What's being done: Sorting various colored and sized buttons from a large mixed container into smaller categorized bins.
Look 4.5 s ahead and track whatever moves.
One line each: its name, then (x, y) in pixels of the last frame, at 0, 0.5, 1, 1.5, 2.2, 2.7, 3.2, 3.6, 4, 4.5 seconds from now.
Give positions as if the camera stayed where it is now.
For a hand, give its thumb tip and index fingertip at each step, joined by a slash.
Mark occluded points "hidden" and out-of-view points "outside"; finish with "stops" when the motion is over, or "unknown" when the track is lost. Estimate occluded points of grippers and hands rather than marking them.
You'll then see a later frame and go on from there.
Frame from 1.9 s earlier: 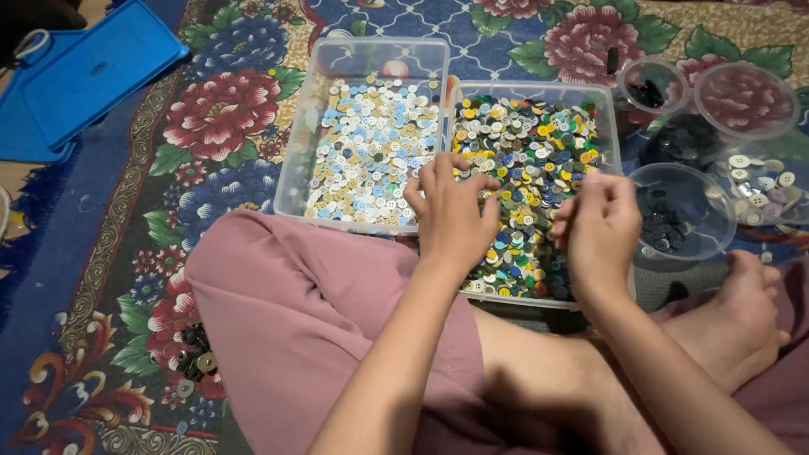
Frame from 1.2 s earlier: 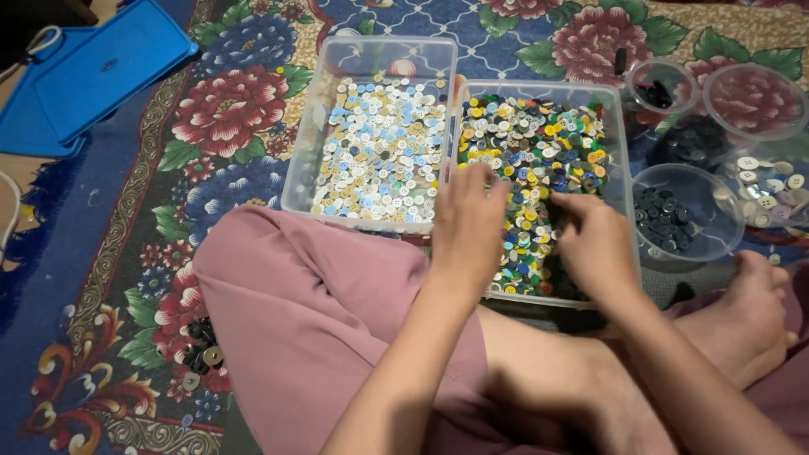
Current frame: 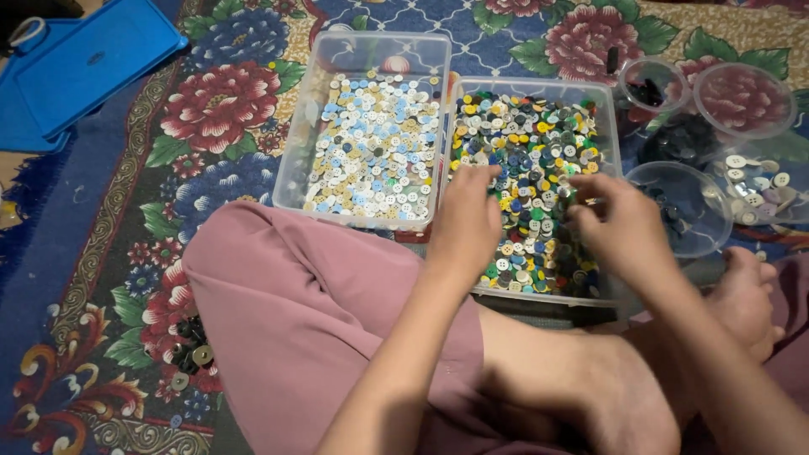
small dark button: hidden hidden (527, 165) (580, 188) hidden hidden hidden hidden hidden hidden
left hand: (488, 203)/(496, 171) (507, 217)/(508, 201) (528, 175)/(523, 165) (571, 196)/(570, 193) (520, 210)/(522, 195) (516, 207)/(515, 203) (515, 201)/(514, 197) (504, 191)/(509, 182) (491, 188)/(498, 165) (479, 195)/(479, 154)
right hand: (579, 215)/(572, 184) (539, 226)/(547, 222) (647, 176)/(665, 151) (585, 200)/(585, 193) (547, 220)/(541, 205) (540, 213)/(539, 212) (596, 158)/(591, 161) (711, 112)/(707, 116) (654, 135)/(644, 127) (535, 165)/(534, 139)

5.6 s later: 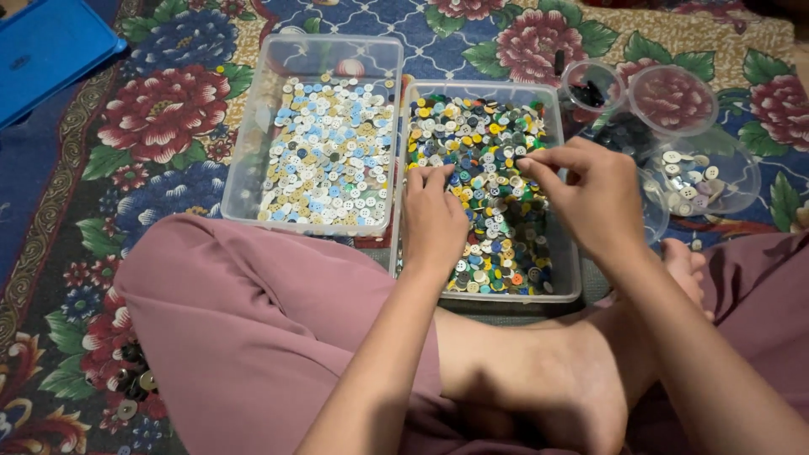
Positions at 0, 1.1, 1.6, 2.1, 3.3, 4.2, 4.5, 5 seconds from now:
small black button: hidden hidden hidden hidden hidden (527, 160) (606, 149) hidden
left hand: (442, 196)/(452, 171) (475, 129)/(470, 120) (474, 124)/(468, 116) (479, 117)/(483, 118) (485, 120)/(481, 116) (528, 169)/(532, 161) (488, 156)/(493, 143) (472, 135)/(469, 127)
right hand: (532, 169)/(529, 158) (531, 134)/(527, 125) (515, 126)/(521, 123) (535, 105)/(539, 114) (539, 160)/(535, 158) (531, 165)/(533, 160) (621, 149)/(609, 156) (574, 160)/(564, 174)

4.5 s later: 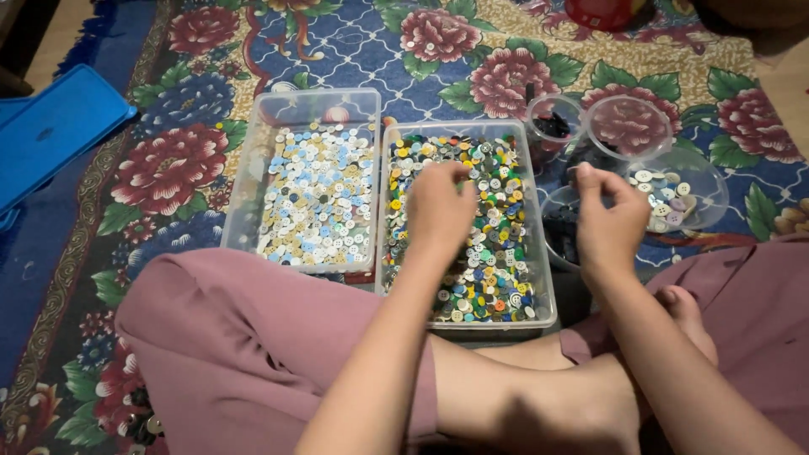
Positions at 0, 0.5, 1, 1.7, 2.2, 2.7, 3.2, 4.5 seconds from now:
left hand: (459, 186)/(465, 173) (447, 166)/(444, 158) (447, 158)/(436, 153) (440, 157)/(429, 153) (481, 191)/(492, 204) (441, 200)/(441, 190) (445, 181)/(444, 172) (448, 173)/(446, 173)
right hand: (586, 171)/(576, 178) (541, 185)/(533, 198) (492, 206)/(494, 200) (499, 203)/(499, 196) (494, 196)/(496, 195) (607, 119)/(603, 104) (507, 186)/(510, 178) (516, 159)/(521, 159)

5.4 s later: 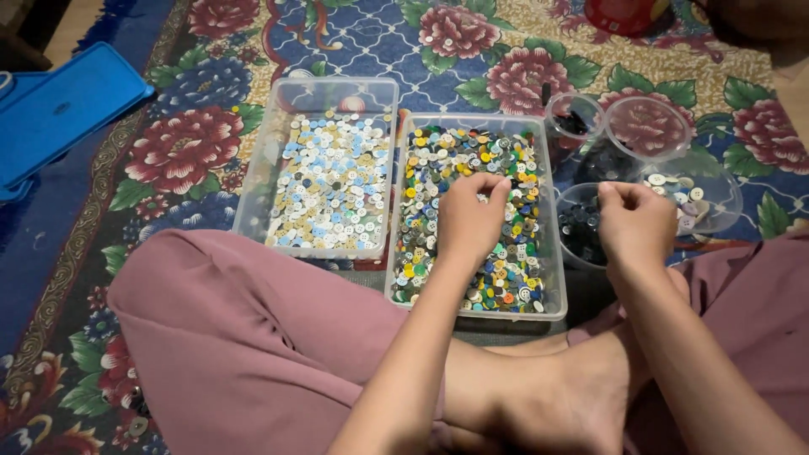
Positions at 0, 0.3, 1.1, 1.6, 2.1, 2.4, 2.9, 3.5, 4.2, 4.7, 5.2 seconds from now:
left hand: (502, 186)/(503, 190) (485, 188)/(489, 189) (470, 167)/(471, 158) (510, 173)/(509, 178) (452, 213)/(461, 206) (447, 217)/(451, 207) (444, 220)/(441, 196) (456, 219)/(462, 200) (467, 203)/(465, 197) (518, 197)/(522, 192) (509, 220)/(518, 209)
right hand: (608, 186)/(604, 195) (544, 186)/(553, 184) (625, 125)/(645, 96) (528, 179)/(527, 165) (631, 170)/(632, 167) (660, 151)/(659, 148) (555, 179)/(553, 161) (490, 226)/(492, 218) (515, 190)/(518, 188) (579, 170)/(573, 172) (656, 121)/(652, 110)

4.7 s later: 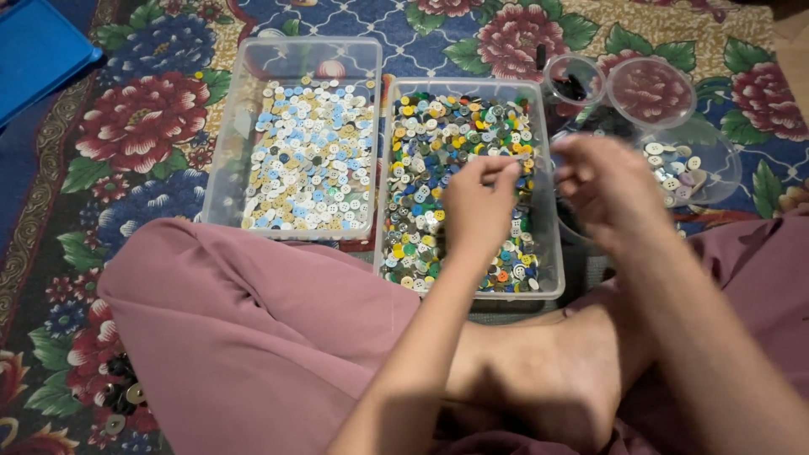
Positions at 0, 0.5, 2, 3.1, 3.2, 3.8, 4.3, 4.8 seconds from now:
left hand: (512, 173)/(515, 167) (502, 198)/(511, 186) (423, 199)/(416, 162) (422, 208)/(427, 172) (421, 211)/(422, 170) (430, 201)/(434, 171) (426, 203)/(437, 175) (439, 212)/(448, 216)
right hand: (576, 142)/(569, 143) (658, 85)/(653, 72) (469, 222)/(463, 194) (504, 208)/(519, 173) (499, 211)/(511, 175) (457, 199)/(466, 190) (463, 185)/(466, 183) (677, 73)/(662, 86)

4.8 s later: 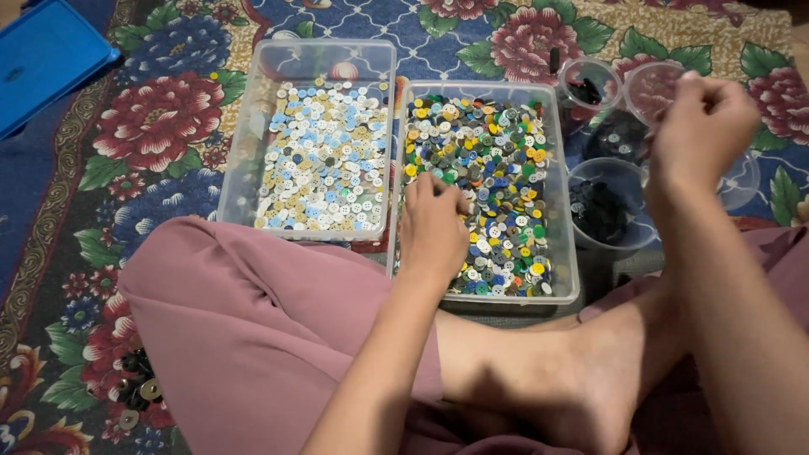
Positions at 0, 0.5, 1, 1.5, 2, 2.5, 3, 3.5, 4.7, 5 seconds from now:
handful of mixed colored buttons: hidden hidden hidden hidden hidden hidden (508, 223) (531, 183) hidden hidden
left hand: (452, 213)/(461, 218) (434, 212)/(431, 169) (438, 208)/(442, 171) (440, 207)/(448, 174) (440, 209)/(448, 176) (439, 217)/(440, 176) (460, 213)/(449, 215) (436, 198)/(437, 155) (473, 217)/(449, 174) (476, 207)/(448, 169)
right hand: (696, 77)/(680, 90) (500, 182)/(497, 177) (470, 198)/(472, 188) (504, 188)/(497, 183) (500, 211)/(502, 201) (631, 135)/(617, 154) (494, 224)/(514, 230) (552, 171)/(549, 147) (476, 223)/(487, 202) (480, 213)/(493, 196)

